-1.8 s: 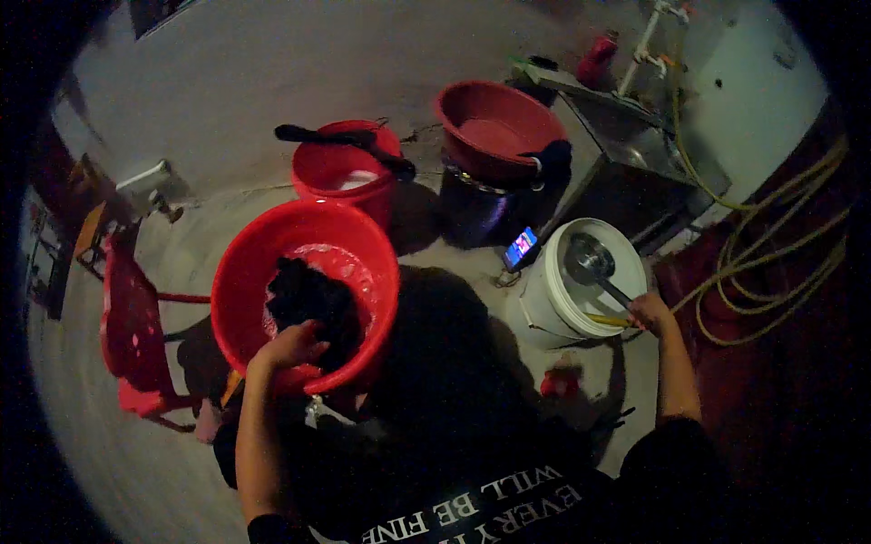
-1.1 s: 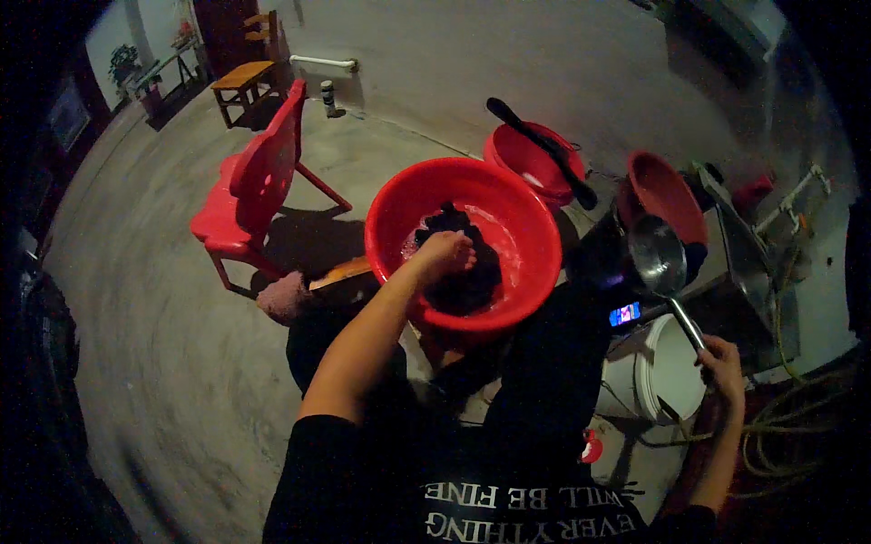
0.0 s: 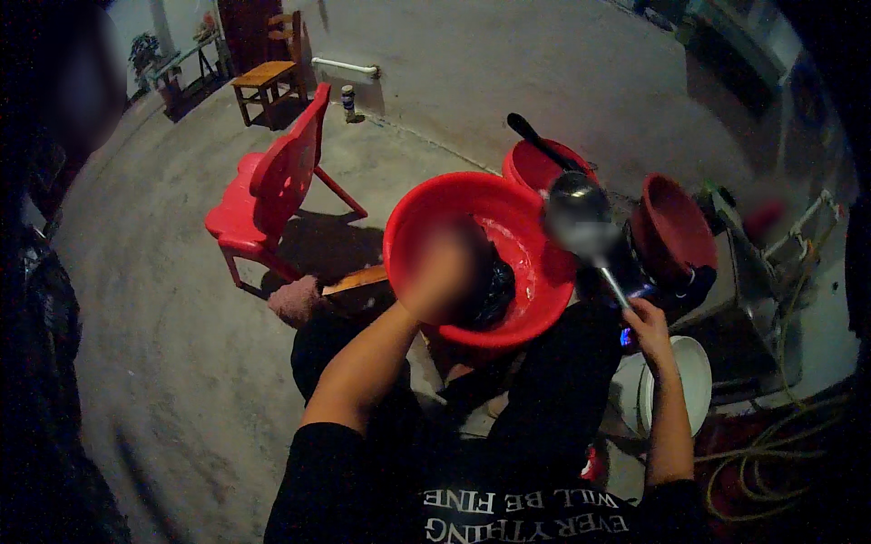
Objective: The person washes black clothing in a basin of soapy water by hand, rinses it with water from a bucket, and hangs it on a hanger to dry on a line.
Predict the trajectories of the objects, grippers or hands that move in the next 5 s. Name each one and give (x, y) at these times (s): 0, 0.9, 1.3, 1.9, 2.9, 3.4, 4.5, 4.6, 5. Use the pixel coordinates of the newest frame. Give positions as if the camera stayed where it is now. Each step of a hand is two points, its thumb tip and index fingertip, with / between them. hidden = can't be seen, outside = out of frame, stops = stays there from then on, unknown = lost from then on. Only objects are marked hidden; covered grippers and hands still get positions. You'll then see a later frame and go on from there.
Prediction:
wet black garment: (483, 283) (467, 287) (467, 281) (467, 281) (475, 290) (470, 285) (479, 256) (484, 261) (485, 286)
long-handled metal ladle: (597, 256) (663, 399) (658, 403) hidden hidden hidden hidden hidden hidden
left hand: (472, 282)/(471, 241) (443, 282)/(455, 261) (440, 309)/(449, 289) (474, 330)/(455, 323) (472, 360)/(473, 359) (479, 357)/(476, 356) stops
right hand: (626, 312)/(625, 302) (680, 423)/(687, 421) (674, 422)/(679, 419) (564, 260)/(565, 253) (457, 287)/(461, 260) (450, 233)/(463, 229) (485, 207)/(480, 214) (511, 220)/(505, 223) (454, 284)/(457, 257)

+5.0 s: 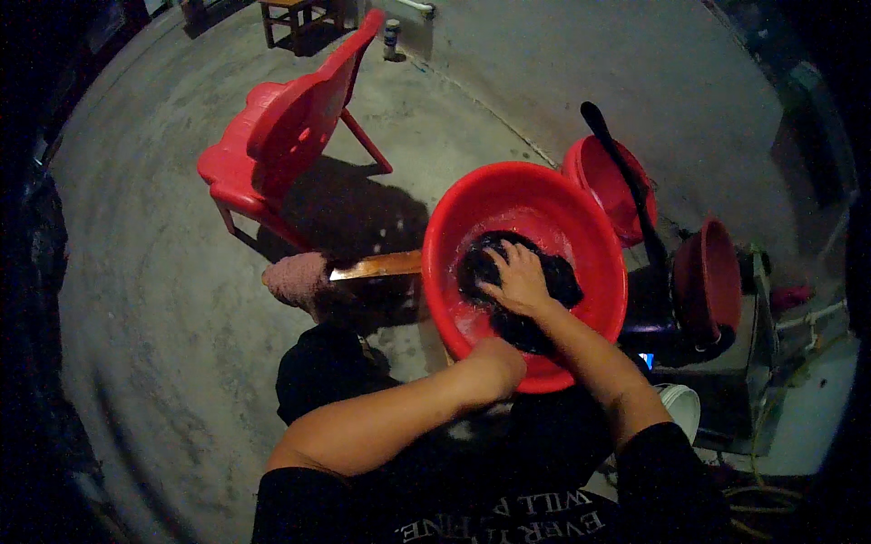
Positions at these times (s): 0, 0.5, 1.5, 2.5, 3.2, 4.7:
wet black garment: (520, 290) (520, 256) (526, 260) (518, 265) (494, 270) (533, 263)
right hand: (487, 281)/(498, 250) (555, 188)/(526, 194) (553, 226)/(553, 238) (569, 235)/(554, 233) (514, 223)/(521, 221) (592, 256)/(573, 239)

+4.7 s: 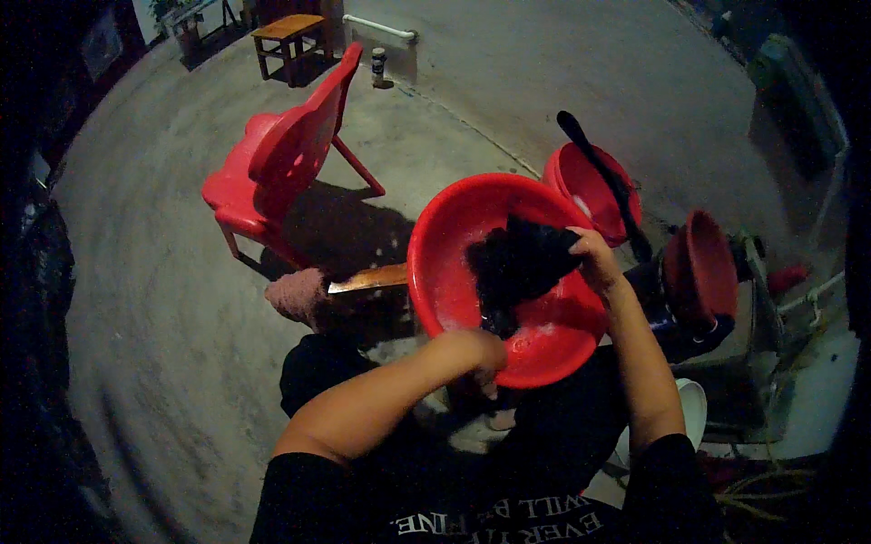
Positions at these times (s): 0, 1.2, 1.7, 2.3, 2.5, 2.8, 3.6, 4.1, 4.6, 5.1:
wet black garment: (520, 267) (528, 254) (505, 277) (508, 277) (499, 277) (515, 280) (526, 279) (511, 288) (704, 210) (643, 157)
left hand: (489, 389)/(485, 373) (490, 220)/(479, 205) (469, 276)/(470, 255) (484, 295)/(479, 288) (477, 313)/(475, 300) (484, 304)/(486, 276) (498, 269)/(508, 243) (493, 245)/(490, 233) (490, 274)/(476, 231) (582, 281)/(578, 229)
right hand: (575, 253)/(555, 239) (591, 228)/(586, 214) (547, 297)/(545, 265) (526, 307)/(528, 270) (540, 279)/(534, 268) (553, 278)/(546, 258) (513, 306)/(534, 232) (553, 268)/(558, 240) (758, 54)/(754, 42) (767, 91)/(757, 68)

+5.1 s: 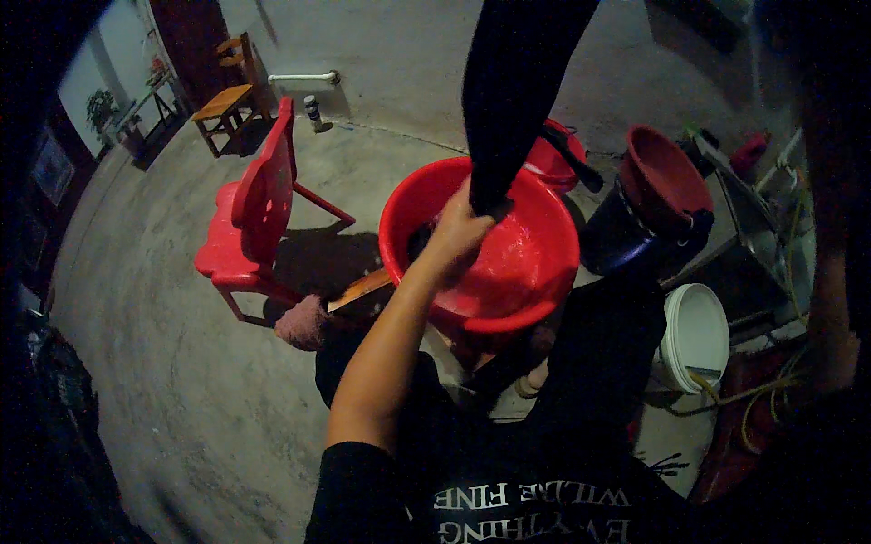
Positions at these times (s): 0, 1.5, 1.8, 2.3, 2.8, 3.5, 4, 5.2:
wet black garment: (510, 102) (484, 143) (473, 201) (463, 259) (463, 264) (475, 261) (513, 120) (483, 191)
left hand: (516, 219)/(500, 181) (464, 213)/(450, 183) (446, 217)/(435, 198) (474, 285)/(465, 231) (473, 288)/(464, 243) (457, 280)/(448, 232) (476, 188)/(459, 168) (447, 184)/(451, 170)
right hand: outside (526, 67)/(507, 55) (514, 135)/(505, 125) (479, 238)/(483, 208) (473, 247)/(477, 225) (496, 219)/(499, 210) (580, 51)/(558, 34) (514, 154)/(494, 153)

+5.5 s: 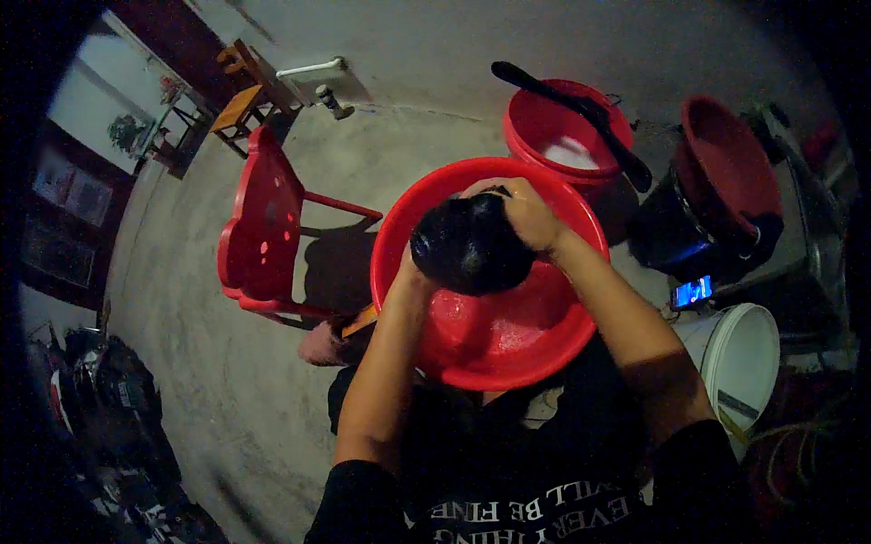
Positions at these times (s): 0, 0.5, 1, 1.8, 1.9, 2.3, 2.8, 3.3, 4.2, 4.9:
wet black garment: (472, 245) (477, 243) (462, 217) (480, 254) (482, 252) (497, 239) (467, 253) (469, 242) (465, 274) (482, 230)
left hand: (456, 224)/(468, 205) (483, 242)/(484, 217) (469, 226)/(467, 203) (442, 226)/(437, 211) (442, 237)/(431, 216) (446, 252)/(452, 213) (460, 268)/(447, 193) (422, 214)/(445, 214) (441, 243)/(460, 243) (410, 195)/(457, 198)
right hand: (482, 201)/(462, 204) (493, 192)/(473, 197) (529, 141)/(489, 161) (492, 208)/(483, 221) (498, 208)/(489, 219) (519, 195)/(501, 201) (488, 198)/(476, 209) (477, 197)/(471, 198) (454, 239)/(457, 249) (536, 174)/(515, 182)

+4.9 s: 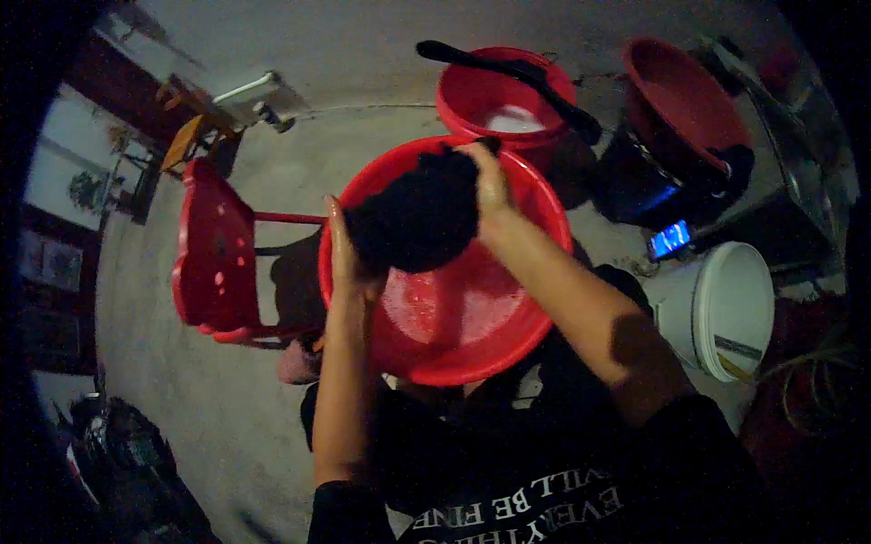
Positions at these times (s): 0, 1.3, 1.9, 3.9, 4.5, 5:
red plastic wash basin: (445, 261) (445, 259) (393, 162) (430, 207) (453, 264) (453, 264)
wet black garment: (415, 216) (311, 315) (204, 293) (238, 269) (444, 258) (466, 268)
left hand: (332, 196)/(385, 188) (286, 330)/(308, 311) (194, 314)/(206, 274) (224, 312)/(237, 260) (409, 273)/(399, 265) (435, 322)/(428, 292)
right hand: (461, 145)/(441, 158) (546, 239)/(538, 244) (506, 193)/(491, 187) (553, 179)/(546, 177) (561, 201)/(571, 189) (740, 284)/(746, 285)

